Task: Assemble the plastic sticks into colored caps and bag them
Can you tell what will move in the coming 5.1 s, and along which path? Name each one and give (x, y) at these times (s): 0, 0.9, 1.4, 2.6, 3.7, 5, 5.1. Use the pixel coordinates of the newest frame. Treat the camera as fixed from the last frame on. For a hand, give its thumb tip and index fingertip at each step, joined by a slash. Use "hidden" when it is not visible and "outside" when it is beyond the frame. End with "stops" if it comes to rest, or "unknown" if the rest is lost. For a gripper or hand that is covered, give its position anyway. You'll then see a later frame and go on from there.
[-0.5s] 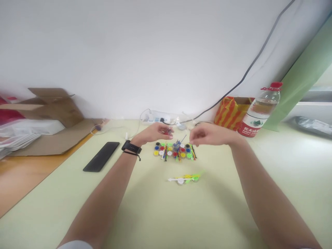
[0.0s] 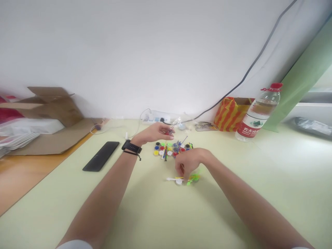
clear plastic bag of colored sticks and caps: (177, 136) (175, 139) (176, 139) (176, 140) (175, 132) (179, 129) (179, 128)
yellow stick with cap: (182, 178) (197, 121) (187, 131) (181, 142) (175, 139) (184, 133) (185, 133)
white stick with cap: (178, 181) (178, 181) (178, 181) (178, 181) (178, 182) (181, 118) (180, 121)
left hand: (175, 139)/(176, 135) (171, 143)/(172, 138) (173, 143)/(174, 138) (174, 142)/(175, 137) (170, 136)/(169, 129) (176, 137)/(174, 130) (176, 138)/(174, 131)
right hand: (186, 188)/(186, 180) (202, 119)/(201, 121) (193, 129)/(192, 130) (191, 137)/(188, 139) (173, 184)/(173, 179) (189, 116)/(188, 118) (186, 118)/(185, 119)

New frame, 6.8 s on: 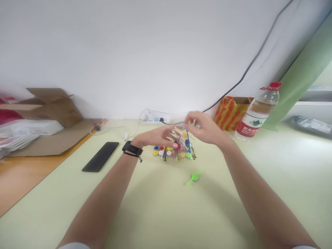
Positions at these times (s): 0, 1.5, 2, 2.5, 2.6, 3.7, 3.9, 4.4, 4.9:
clear plastic bag of colored sticks and caps: (181, 140) (178, 136) (182, 145) (184, 148) stops
left hand: (178, 150)/(187, 131) (180, 150)/(187, 132) (187, 155)/(190, 152) (188, 157)/(193, 152) (188, 158)/(195, 151) (189, 157)/(195, 149) stops
right hand: (187, 130)/(186, 134) (188, 120)/(187, 123) (181, 131)/(181, 127) (180, 135)/(179, 128) (182, 134)/(180, 129) (195, 131)/(190, 129) (198, 130)/(190, 131) (198, 134)/(191, 133) (193, 130)/(199, 138)

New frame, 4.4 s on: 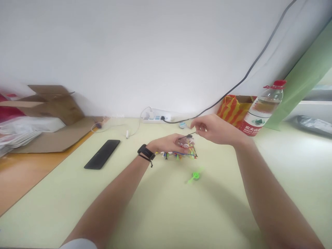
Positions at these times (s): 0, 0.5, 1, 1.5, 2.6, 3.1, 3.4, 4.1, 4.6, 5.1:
clear plastic bag of colored sticks and caps: (187, 146) (187, 144) (187, 145) (187, 145) (190, 144) (192, 143) (191, 140) (191, 141) (179, 138) (178, 144)
green stick with cap: (196, 176) (196, 176) (196, 176) (196, 176) (196, 176) (196, 176) (196, 176) (196, 176) (195, 176) (190, 159)
left hand: (191, 154)/(195, 146) (191, 153)/(196, 146) (193, 152)/(198, 144) (195, 150)/(197, 144) (193, 149)/(200, 138) (196, 146)/(200, 141) (194, 144)/(198, 136) (196, 151)/(196, 146) (184, 137)/(181, 140) (185, 148)/(184, 146)
right hand: (200, 132)/(193, 131) (195, 127)/(201, 136) (194, 140)/(190, 140) (192, 139)/(191, 141) (193, 141)/(190, 140) (193, 140)/(203, 141) (195, 142)/(206, 140) (195, 130)/(195, 131) (203, 185)/(198, 174) (194, 160)/(193, 160)

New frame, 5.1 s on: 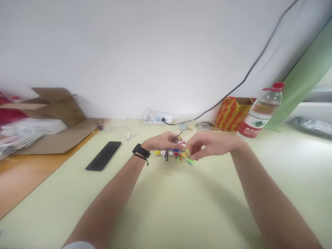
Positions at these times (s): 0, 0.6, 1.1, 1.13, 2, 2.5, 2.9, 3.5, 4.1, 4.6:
clear plastic bag of colored sticks and caps: (178, 146) (182, 151) (181, 152) (181, 152) (183, 155) (189, 164) (181, 189) (184, 183) (191, 186) (185, 184)
yellow stick with cap: hidden hidden hidden hidden hidden hidden (187, 198) (190, 188) (198, 191) (191, 191)
green stick with cap: (190, 161) (194, 133) (194, 138) (194, 140) (192, 153) (192, 164) (181, 186) (183, 176) (191, 179) (186, 179)
left hand: (185, 150)/(184, 148) (184, 159)/(185, 155) (184, 160)/(184, 156) (184, 160)/(184, 155) (191, 159)/(193, 155) (192, 156)/(193, 160) (184, 164)/(186, 166) (184, 165)/(184, 166) (187, 166)/(184, 170) (187, 172)/(186, 170)
right hand: (194, 162)/(193, 162) (194, 130)/(198, 133) (193, 134)/(199, 138) (193, 135)/(199, 139) (192, 145)/(187, 148) (198, 143)/(191, 138) (192, 165)/(188, 159) (190, 166)/(189, 164) (192, 172)/(193, 167) (191, 167)/(193, 165)

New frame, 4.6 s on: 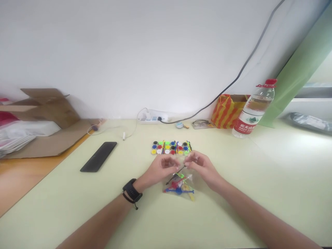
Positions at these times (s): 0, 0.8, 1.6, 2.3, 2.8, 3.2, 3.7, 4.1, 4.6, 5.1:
clear plastic bag of colored sticks and caps: (180, 182) (180, 177) (180, 174) (182, 177) (181, 175) (181, 172) (181, 169) (180, 170) (180, 177) (183, 174)
yellow stick with cap: (186, 188) (186, 183) (187, 180) (189, 183) (188, 180) (188, 177) (188, 174) (186, 174) (187, 180) (190, 179)
green stick with cap: (182, 176) (180, 174) (180, 170) (181, 172) (180, 170) (180, 167) (180, 164) (180, 165) (181, 169) (182, 170)
left hand: (182, 169)/(181, 168) (179, 159)/(175, 165) (173, 154)/(173, 154) (177, 159)/(177, 160) (174, 158)/(175, 156) (175, 158)/(176, 154) (172, 156)/(175, 154) (175, 158)/(176, 155) (177, 160)/(177, 163) (177, 160)/(177, 161)
right hand: (186, 165)/(188, 163) (187, 161)/(186, 157) (190, 154)/(187, 156) (186, 158)/(185, 161) (188, 158)/(185, 155) (188, 157)/(185, 153) (191, 155)/(187, 155) (188, 158)/(184, 154) (186, 161)/(184, 164) (187, 159)/(186, 160)

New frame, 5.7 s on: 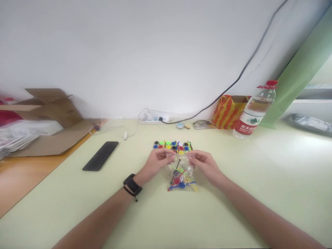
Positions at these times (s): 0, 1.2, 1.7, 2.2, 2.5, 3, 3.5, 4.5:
clear plastic bag of colored sticks and caps: (182, 174) (181, 170) (182, 181) (181, 188) (179, 183) (183, 188) (210, 174) hidden
yellow stick with cap: (189, 181) (188, 175) (188, 184) (188, 191) (185, 188) (190, 193) (217, 178) hidden
green stick with cap: (181, 170) (180, 165) (182, 175) (181, 180) (179, 176) (180, 184) (209, 169) hidden
left hand: (176, 157)/(177, 155) (175, 158)/(175, 155) (179, 163)/(179, 165) (183, 168)/(182, 172) (179, 165)/(178, 170) (182, 169)/(180, 173) (180, 166)/(175, 174) (180, 169)/(170, 177)
right hand: (189, 158)/(185, 157) (190, 158)/(186, 157) (185, 163)/(183, 165) (185, 168)/(192, 177) (192, 166)/(200, 174) (188, 171)/(196, 181) (213, 161)/(214, 166) (216, 147)/(215, 148)

